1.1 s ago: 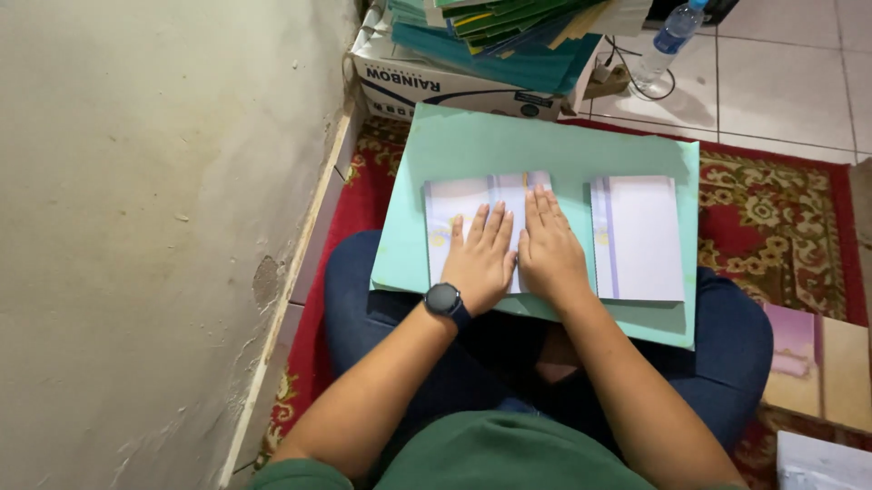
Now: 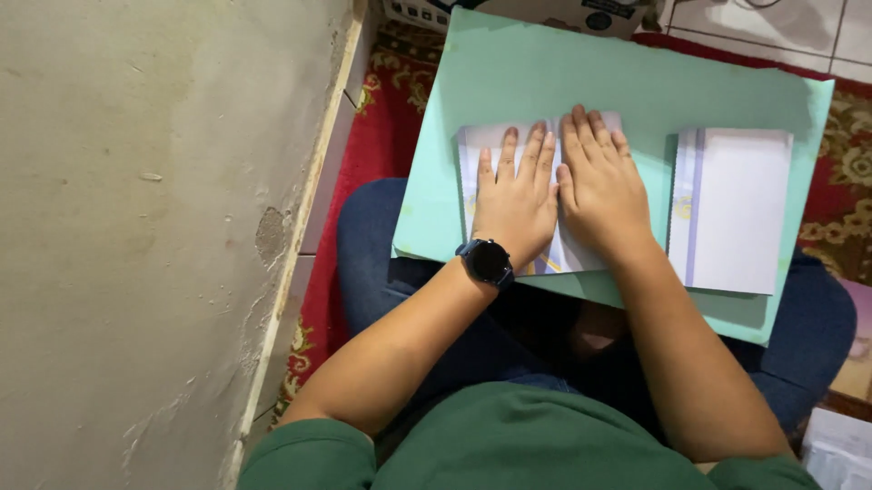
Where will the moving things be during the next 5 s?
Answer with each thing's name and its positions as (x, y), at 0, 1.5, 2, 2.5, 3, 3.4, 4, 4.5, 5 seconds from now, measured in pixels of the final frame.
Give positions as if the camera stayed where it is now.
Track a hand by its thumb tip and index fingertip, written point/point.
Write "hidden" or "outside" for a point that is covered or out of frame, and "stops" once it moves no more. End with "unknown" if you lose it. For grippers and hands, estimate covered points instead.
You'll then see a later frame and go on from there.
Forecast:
lavender folding invitation card with gold ornament: (730, 210) (730, 210) (730, 210) (730, 210) (730, 210) (730, 210) (711, 197) (714, 197) (677, 155)
left hand: (555, 186)/(552, 133) (548, 188)/(544, 131) (549, 187)/(552, 130) (562, 238)/(563, 184) (563, 199)/(548, 147) (512, 228)/(502, 184) (507, 226)/(497, 181) (506, 228)/(493, 184) (477, 216)/(472, 182)
right hand: (560, 170)/(565, 118) (553, 154)/(546, 108) (577, 221)/(578, 172) (576, 222)/(576, 176) (572, 222)/(574, 174) (563, 261)/(597, 200) (642, 244)/(720, 206) (730, 226)/(720, 208) (745, 214)/(759, 172)

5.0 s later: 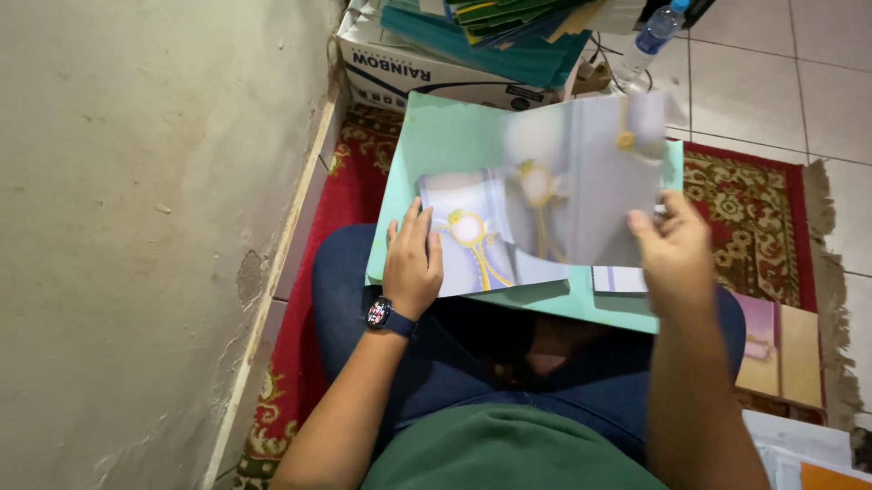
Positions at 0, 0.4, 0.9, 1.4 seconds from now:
lavender folding invitation card with gold ornament: (583, 181) (501, 220) (496, 223) (493, 222)
left hand: (434, 238)/(429, 210) (442, 230)/(423, 196) (457, 239)/(429, 201) (460, 244)/(437, 204)
right hand: (635, 219)/(640, 189) (556, 236)/(566, 209) (553, 239)/(563, 210) (549, 238)/(562, 210)

